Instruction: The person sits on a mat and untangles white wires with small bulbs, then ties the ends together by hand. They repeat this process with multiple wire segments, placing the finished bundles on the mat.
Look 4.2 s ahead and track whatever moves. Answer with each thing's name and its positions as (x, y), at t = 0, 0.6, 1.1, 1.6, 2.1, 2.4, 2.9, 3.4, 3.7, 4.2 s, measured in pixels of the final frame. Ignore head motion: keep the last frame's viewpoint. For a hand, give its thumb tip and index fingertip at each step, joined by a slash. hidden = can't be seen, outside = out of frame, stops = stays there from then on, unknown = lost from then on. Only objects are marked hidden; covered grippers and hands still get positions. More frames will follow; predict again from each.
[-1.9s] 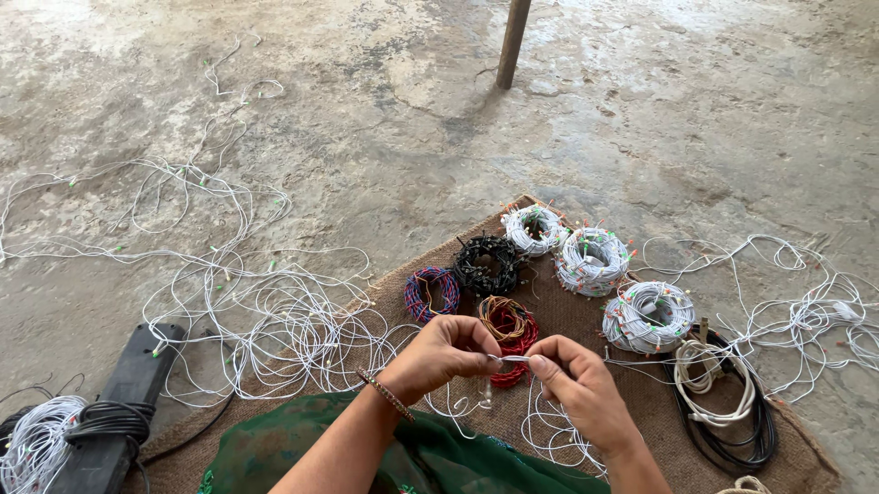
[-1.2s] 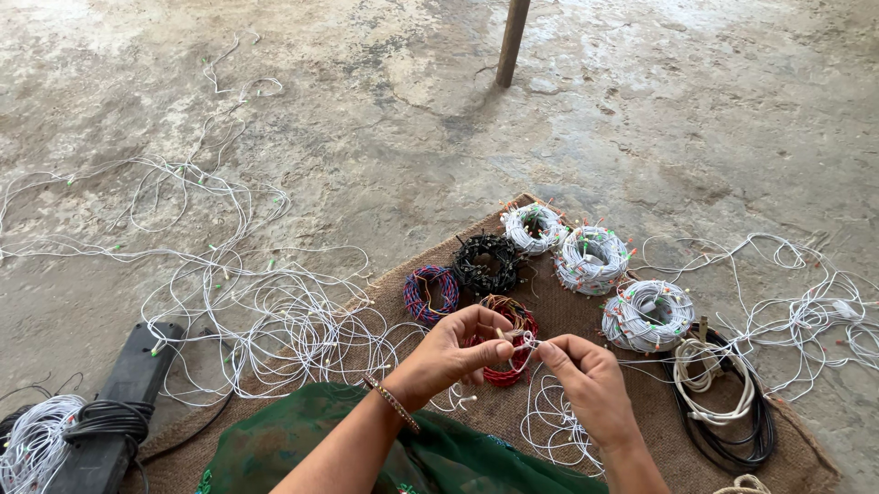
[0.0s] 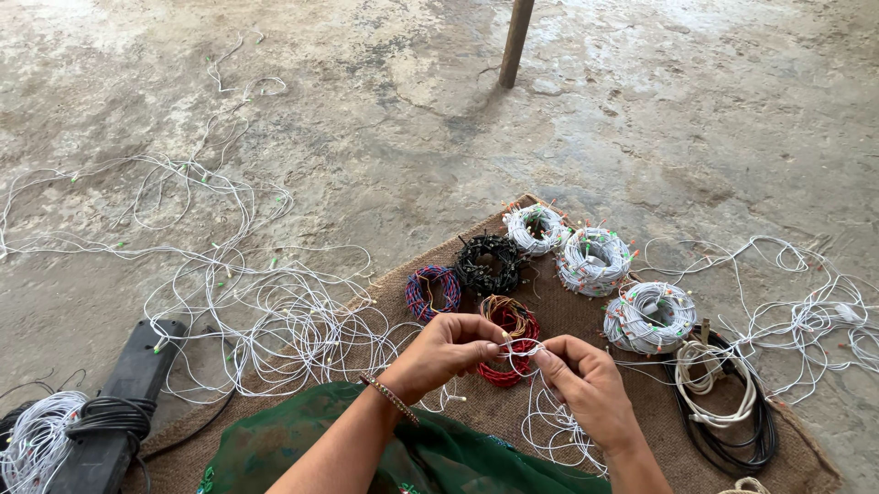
white wire string with small bulbs: (522, 351) (516, 361) (519, 361) (513, 370) (540, 401) (546, 441) outside (457, 468) (490, 420) (481, 377)
left hand: (497, 347)/(504, 342) (501, 355)/(496, 349) (500, 335)/(514, 366) (499, 354)/(494, 357) (524, 407)/(526, 400) (508, 453)/(518, 437) outside (443, 444)/(449, 420) (488, 395)/(485, 383) (472, 360)/(476, 366)
right hand: (540, 353)/(533, 359) (530, 363)/(525, 369) (531, 358)/(525, 350) (515, 383)/(510, 370) (555, 386)/(553, 383) (576, 422)/(568, 407) outside (487, 450)/(479, 402) (499, 392)/(489, 371) (483, 380)/(469, 345)

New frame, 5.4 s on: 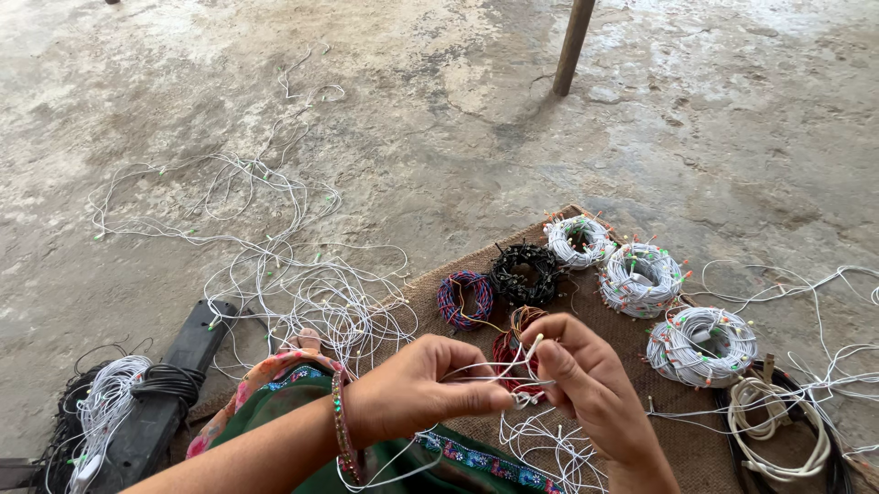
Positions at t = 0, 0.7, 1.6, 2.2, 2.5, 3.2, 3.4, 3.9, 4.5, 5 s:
white wire string with small bulbs: (516, 377) (555, 341) (564, 316) (502, 365) (527, 416) (476, 361) (500, 393) (493, 379) (521, 352) (503, 376)
left hand: (492, 362)/(484, 398) (458, 373)/(456, 401) (376, 288)/(354, 334) (296, 246)/(217, 180) (524, 383)/(529, 398) (412, 281)/(403, 251) (521, 398)/(515, 375) (443, 304)/(443, 349) (417, 301)/(421, 337) (493, 380)/(466, 310)
right hand: (544, 348)/(527, 344) (712, 307)/(691, 311) (791, 338)/(786, 341) (607, 346)/(593, 347) (533, 377)/(520, 371) (527, 366)/(510, 365) (514, 386)/(502, 370) (510, 411)/(499, 375) (560, 365)/(547, 356) (517, 381)/(516, 389)

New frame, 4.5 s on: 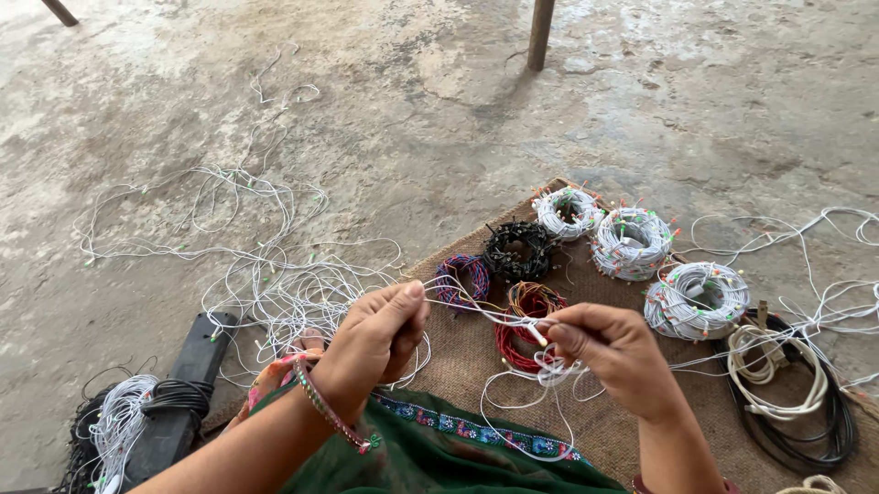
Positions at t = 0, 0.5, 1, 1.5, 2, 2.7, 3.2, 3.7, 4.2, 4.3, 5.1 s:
white wire string with small bulbs: (519, 325) (503, 349) (502, 358) (496, 349) (493, 351) (492, 353) (499, 351) (493, 357) (493, 350) (493, 349) (488, 357)
left hand: (411, 286)/(419, 320) (493, 353)/(460, 289) (498, 369)/(493, 352) (471, 329)/(480, 327) (485, 352)/(495, 340) (464, 319)/(467, 305) (458, 316)/(465, 297) (482, 353)/(476, 349) (483, 343)/(479, 347) (485, 348)/(479, 349) (489, 331)/(486, 338)
right hand: (558, 334)/(545, 327) (518, 353)/(518, 361) (522, 349)/(523, 375) (509, 357)/(514, 338) (509, 352)/(509, 344) (513, 354)/(512, 347) (529, 342)/(527, 341) (505, 360)/(505, 355) (508, 360)/(503, 352) (508, 357)/(503, 349) (499, 364)/(495, 355)

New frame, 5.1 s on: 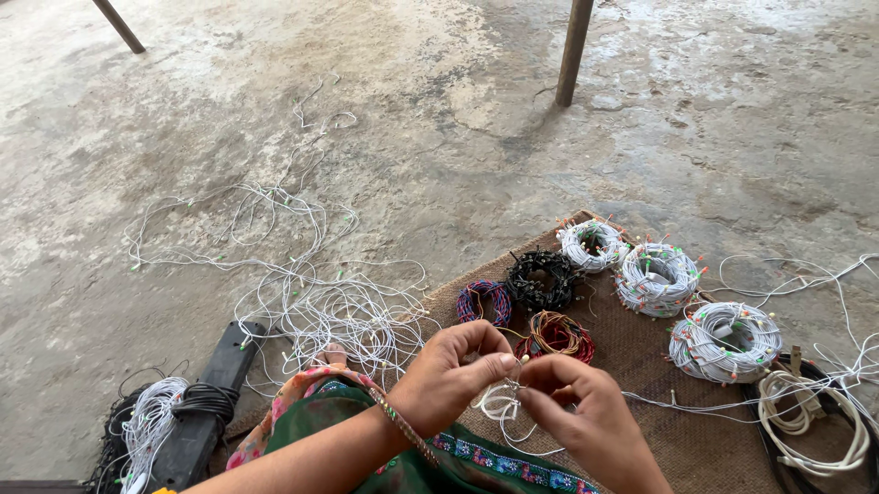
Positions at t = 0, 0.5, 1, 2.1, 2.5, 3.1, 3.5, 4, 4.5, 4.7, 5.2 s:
white wire string with small bulbs: (511, 384) (512, 401) (509, 394) (503, 369) (490, 353) (488, 348) (482, 364) (498, 359) (506, 372) (513, 367) (508, 384)
left hand: (514, 358)/(510, 365) (519, 370)/(511, 375) (510, 369)/(507, 374) (452, 335)/(452, 335) (414, 307)/(411, 315) (429, 319)/(424, 291) (454, 343)/(456, 339) (504, 394)/(493, 384) (487, 382)/(485, 380) (482, 372)/(480, 371) (502, 365)/(503, 365)
right hand: (522, 393)/(518, 383) (523, 392)/(518, 369) (525, 388)/(524, 369) (544, 381)/(543, 367) (551, 361)/(543, 364) (547, 350)/(539, 357) (524, 366)/(519, 373) (517, 381)/(512, 381) (545, 362)/(545, 354) (567, 344)/(565, 347) (516, 384)/(508, 375)

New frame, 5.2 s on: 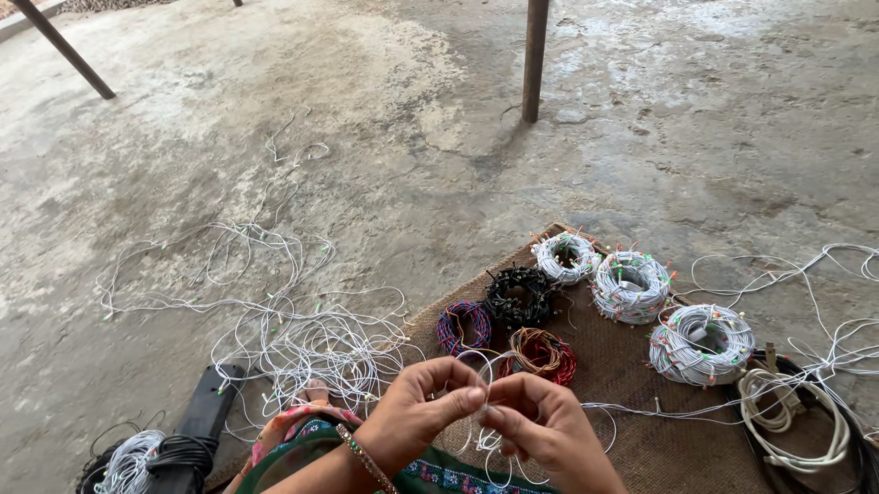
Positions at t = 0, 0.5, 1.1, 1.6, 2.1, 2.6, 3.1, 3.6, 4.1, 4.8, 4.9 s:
white wire string with small bulbs: (486, 409) (505, 395) (495, 412) (494, 422) (497, 428) (499, 427) (508, 388) (519, 390) (515, 411) (519, 409) (518, 392)
left hand: (478, 392)/(480, 390) (462, 372)/(450, 383) (480, 401)/(488, 401) (489, 429)/(489, 426) (508, 411)/(505, 425) (500, 396)/(505, 402) (461, 368)/(464, 379) (453, 362)/(454, 347) (509, 456)/(511, 402) (536, 430)/(525, 415) (529, 397)/(534, 419)
right hand: (494, 409)/(487, 400) (535, 385)/(528, 389) (507, 420)/(509, 407) (506, 418)/(503, 406) (521, 402)/(516, 402) (509, 406)/(543, 351) (592, 372)/(594, 365) (651, 344)/(645, 331) (603, 380)/(590, 364) (631, 392)/(613, 373) (597, 369)/(582, 337)

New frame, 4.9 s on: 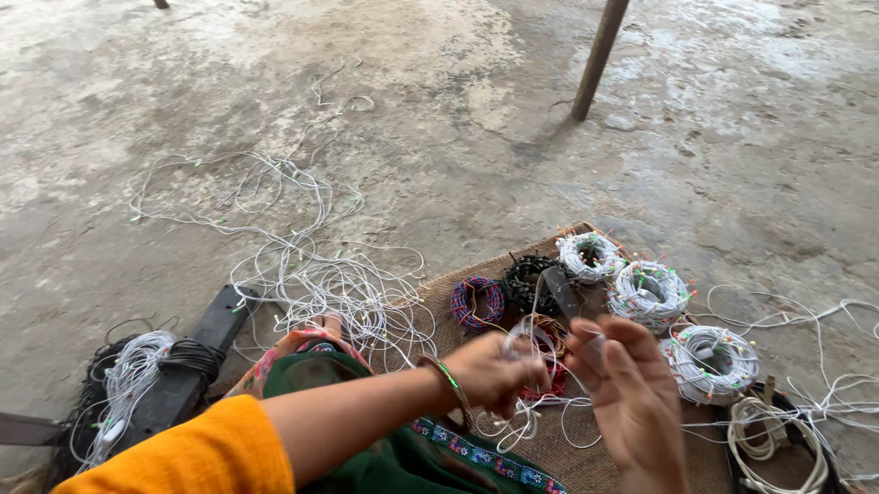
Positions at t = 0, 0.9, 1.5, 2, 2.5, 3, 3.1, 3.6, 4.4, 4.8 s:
white wire string with small bulbs: (536, 360) (481, 293) (505, 393) (514, 344) (501, 302) (573, 325) (570, 327) (493, 371) (518, 324) (446, 291)
left hand: (544, 367)/(543, 389) (224, 170)/(243, 173) (478, 358)/(477, 274) (477, 308)/(476, 330) (379, 235)/(387, 255) (434, 284)/(428, 311) (428, 283)/(420, 309) (482, 321)/(469, 347) (300, 209)/(275, 221) (171, 160)/(164, 168)
right hand: (622, 349)/(610, 320) (630, 372)/(615, 385) (584, 365)/(543, 359) (565, 367)/(548, 354) (649, 369)/(630, 385) (871, 392)/(835, 405) outside/(866, 419) (623, 348)/(640, 312) (776, 368)/(753, 358) (760, 383)/(748, 377)

